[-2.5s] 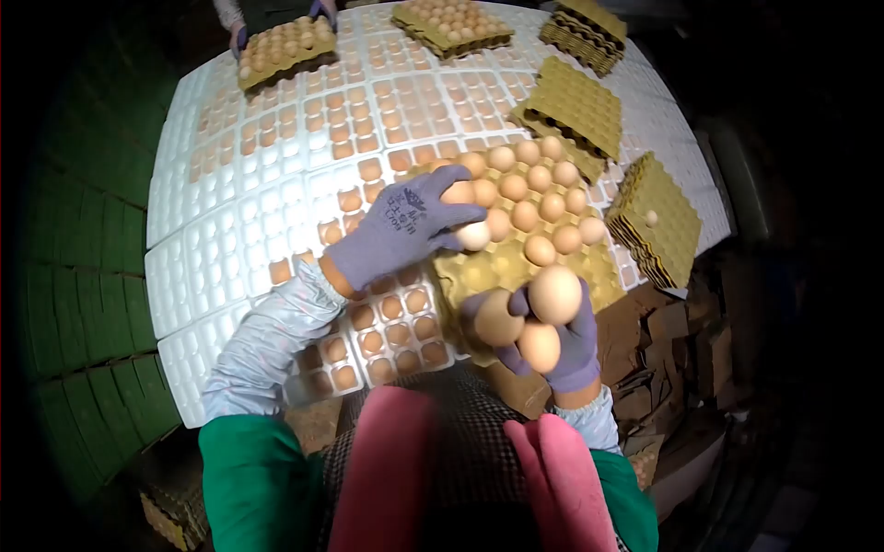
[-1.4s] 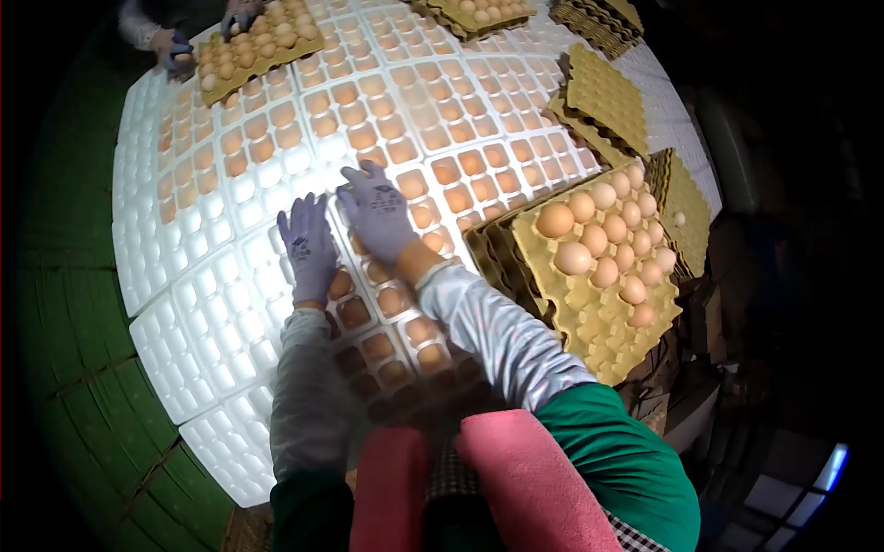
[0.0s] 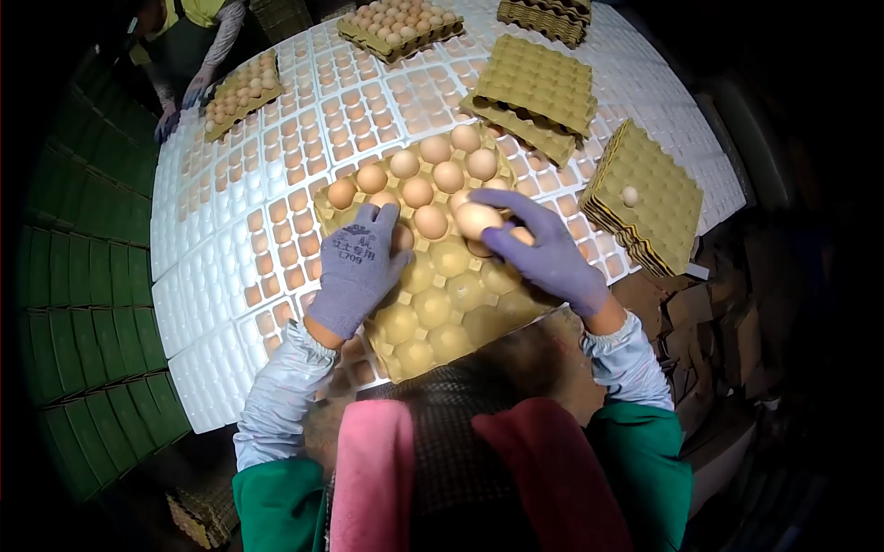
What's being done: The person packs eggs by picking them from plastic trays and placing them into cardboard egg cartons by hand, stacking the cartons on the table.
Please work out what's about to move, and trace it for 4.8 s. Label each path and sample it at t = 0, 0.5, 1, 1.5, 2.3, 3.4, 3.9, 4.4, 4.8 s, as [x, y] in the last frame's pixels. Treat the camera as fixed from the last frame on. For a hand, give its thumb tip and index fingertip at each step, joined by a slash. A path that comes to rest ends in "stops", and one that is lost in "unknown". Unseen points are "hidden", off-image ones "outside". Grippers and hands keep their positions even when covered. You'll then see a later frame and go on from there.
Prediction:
handful of brown eggs: [389, 221] [375, 195] [224, 284] [224, 266] hidden hidden hidden hidden hidden
handful of brown eggs: [489, 224] [482, 221] [221, 272] [239, 251] hidden hidden hidden hidden hidden
handful of brown eggs: hidden hidden hidden hidden [345, 182] [399, 174] [230, 204] [223, 206] [231, 207]
handful of brown eggs: hidden hidden hidden hidden [498, 216] [501, 155] [396, 121] [268, 180] [242, 178]
left hand: [405, 251]/[388, 223] [398, 221]/[376, 198] [228, 287]/[220, 277] [215, 237]/[211, 227] [266, 210]/[272, 183] [433, 211]/[405, 176] [241, 201]/[234, 193] [223, 191]/[224, 185] [223, 210]/[221, 192]
right hand: [488, 235]/[476, 196] [494, 257]/[483, 221] [222, 295]/[222, 264] [235, 263]/[233, 252] [487, 231]/[517, 204] [481, 166]/[511, 160] [396, 117]/[411, 116] [265, 190]/[271, 176] [231, 174]/[235, 155]

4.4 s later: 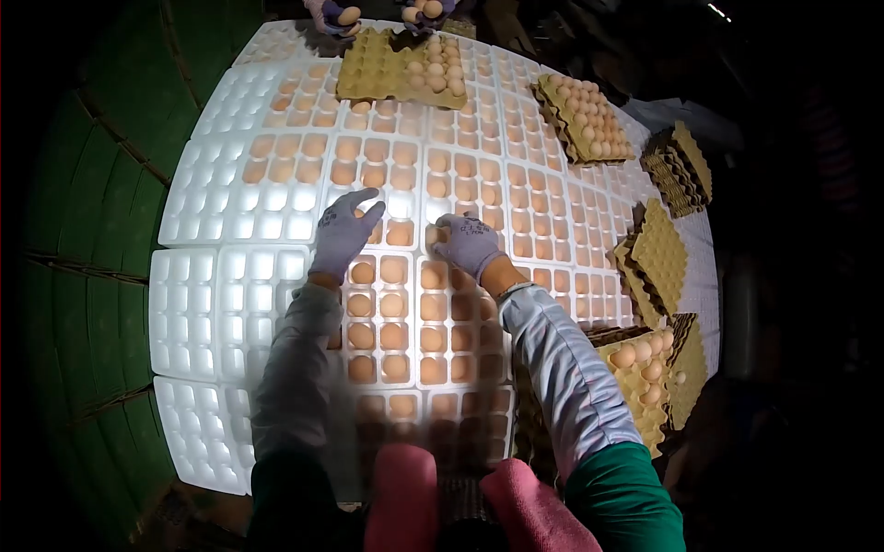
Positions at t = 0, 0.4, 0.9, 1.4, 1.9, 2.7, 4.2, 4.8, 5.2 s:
yellow cardboard egg tray: [638, 384] [638, 384] [638, 384] [638, 384] [638, 384] [638, 384] [638, 384] [725, 275] [656, 241]
handful of brown eggs: [443, 233] [404, 202] hidden hidden hidden hidden hidden hidden hidden
handful of brown eggs: hidden hidden hidden [657, 341] [664, 343] [397, 323] hidden hidden hidden
handful of brown eggs: hidden hidden [665, 358] [667, 401] [673, 334] [521, 342] hidden hidden hidden
left hand: [379, 207]/[371, 192] [346, 222]/[356, 196] [467, 255]/[468, 230] [669, 338]/[657, 321] [672, 351]/[663, 327] [391, 316]/[401, 305] [314, 219]/[318, 198] [567, 462]/[551, 417] [577, 461]/[545, 431]
right hand: [433, 243]/[438, 224] [393, 186]/[404, 160] [659, 352]/[670, 345] [665, 408]/[668, 388] [664, 352]/[669, 327] [544, 305]/[491, 322] [554, 453]/[611, 413] [715, 272]/[740, 262] [649, 303]/[664, 271]

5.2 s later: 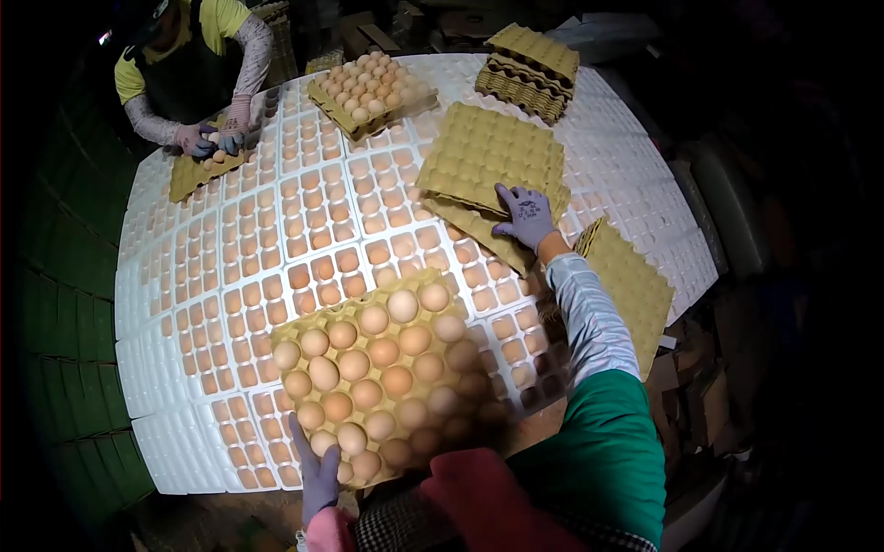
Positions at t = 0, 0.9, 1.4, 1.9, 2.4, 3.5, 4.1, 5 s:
yellow cardboard egg tray: [493, 159] [508, 169] [508, 195] stops
handful of brown eggs: hidden [333, 460] [338, 470] [299, 478] [296, 468] [209, 483] hidden hidden
handful of brown eggs: hidden [483, 407] [483, 407] [508, 421] [438, 441] [214, 454] [200, 442] hidden
brown egg: hidden hidden hidden hidden hidden hidden [367, 468] [608, 327]
left hand: [337, 453]/[294, 417] [331, 446]/[295, 415] [355, 492]/[345, 473] [276, 487]/[276, 462] [306, 471]/[287, 435] [221, 488]/[208, 475] [207, 459]/[202, 448] [295, 420]/[312, 402]
right hand: [492, 234]/[496, 186] [505, 230]/[503, 189] [504, 404]/[486, 375] [489, 433]/[483, 406] [438, 465]/[425, 449] [218, 471]/[208, 454] [209, 459]/[195, 443] [614, 330]/[629, 318]

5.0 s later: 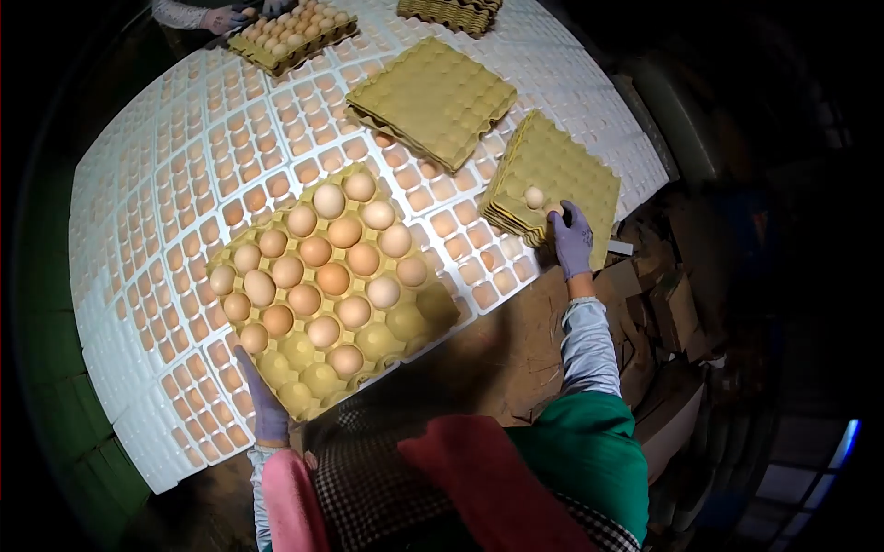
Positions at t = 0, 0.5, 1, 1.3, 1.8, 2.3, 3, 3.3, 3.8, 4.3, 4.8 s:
yellow cardboard egg tray: [326, 287] [322, 288] [258, 325] [193, 373] stops
stack of filled cardboard egg trays: [326, 298] [352, 293] [299, 316] [227, 365] [215, 370] stops
handful of brown eggs: hidden hidden hidden [154, 403] [144, 411] [196, 439] [154, 462] [172, 464] [175, 458] hidden hidden
handful of brown eggs: hidden hidden hidden [282, 362] [226, 388] [214, 394] [204, 398] [148, 470] [153, 446] hidden hidden
handful of brown eggs: hidden hidden hidden hidden hidden hidden hidden hidden hidden [128, 421] [148, 399]
handful of brown eggs: hidden hidden hidden hidden hidden hidden hidden hidden hidden [178, 423] [167, 390]
left hand: [241, 352]/[258, 332] [246, 337]/[261, 316] [182, 379]/[188, 348] [148, 406]/[158, 382] [152, 422]/[142, 408] [207, 455]/[194, 436] [163, 473]/[150, 466] [179, 474]/[170, 463] [164, 446]/[156, 433] [134, 445]/[123, 427] [166, 410]/[151, 386]
right hand: [560, 212]/[575, 200] [381, 248]/[374, 247] [317, 302]/[316, 296] [256, 336]/[259, 325] [242, 405]/[213, 382] [216, 405]/[203, 369] [189, 394]/[194, 369] [157, 484]/[146, 464] [141, 436]/[135, 420] [186, 425]/[164, 410] [173, 401]/[160, 380]

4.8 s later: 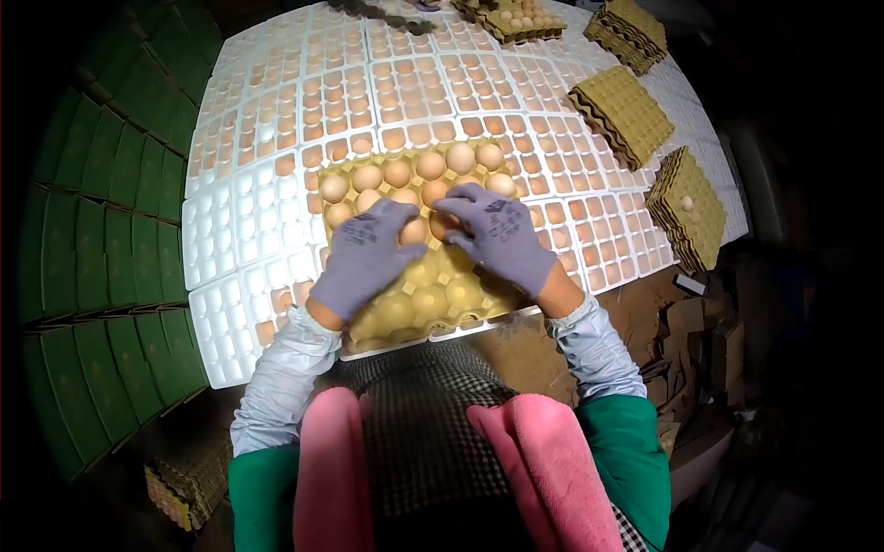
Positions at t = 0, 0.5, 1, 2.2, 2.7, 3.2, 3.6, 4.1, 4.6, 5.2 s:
handful of brown eggs: [401, 225] [318, 210] [231, 253] [225, 236] hidden hidden hidden hidden hidden hidden
handful of brown eggs: [450, 219] [485, 204] [416, 218] hidden hidden hidden hidden hidden hidden hidden
handful of brown eggs: hidden hidden hidden [307, 184] [297, 168] [363, 177] [391, 174] [239, 216] [224, 212] hidden
handful of brown eggs: hidden hidden hidden [396, 152] [470, 160] [466, 141] [422, 146] [247, 187] [252, 182] hidden
left hand: [417, 246]/[408, 215] [346, 243]/[328, 202] [240, 251]/[230, 237] [259, 215]/[257, 191] [306, 144]/[317, 143] [371, 193]/[373, 168] [420, 227]/[403, 190] [257, 221]/[247, 206] [230, 194]/[231, 187] [289, 158]/[296, 139]
right hand: [449, 235]/[445, 207] [491, 228]/[484, 196] [406, 248]/[415, 207] [325, 220]/[302, 195] [480, 146]/[468, 145] [461, 145]/[455, 128] [430, 166]/[434, 144] [258, 209]/[268, 185] [255, 199]/[260, 191] [381, 170]/[375, 153]

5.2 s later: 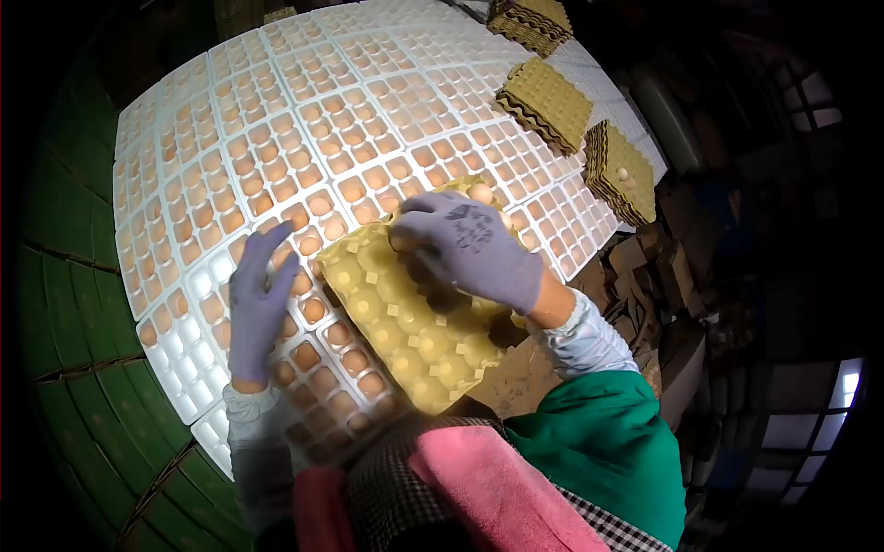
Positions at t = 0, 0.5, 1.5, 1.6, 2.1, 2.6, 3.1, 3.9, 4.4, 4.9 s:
yellow cardboard egg tray: [425, 293] [425, 293] [425, 293] [425, 293] [425, 293] [425, 293] [597, 218] [581, 243] stops
handful of brown eggs: hidden [410, 196] [188, 332] [166, 341] [151, 345] hidden hidden hidden hidden hidden
handful of brown eggs: [489, 210] [502, 217] [262, 238] [222, 259] [206, 281] hidden hidden hidden hidden hidden
handful of brown eggs: hidden hidden hidden hidden hidden hidden [448, 378] [474, 372] [410, 362] [411, 358]
handful of brown eggs: hidden hidden hidden hidden hidden hidden [514, 327] [520, 332] [515, 282] [569, 276]
left hand: [294, 259]/[289, 231] [436, 186]/[419, 171] [192, 334]/[180, 326] [168, 333]/[155, 325] [155, 339]/[142, 323] [158, 327]/[147, 320] [172, 308]/[165, 294] [492, 375]/[479, 358] [442, 381]/[422, 354] [431, 379]/[419, 353]
right hand: [417, 250]/[406, 233] [524, 222]/[517, 206] [243, 280]/[232, 246] [211, 284]/[206, 258] [184, 306]/[177, 287] [324, 370]/[312, 306] [575, 272]/[580, 232] [523, 348]/[516, 335] [522, 304]/[513, 279] [570, 289]/[568, 261]

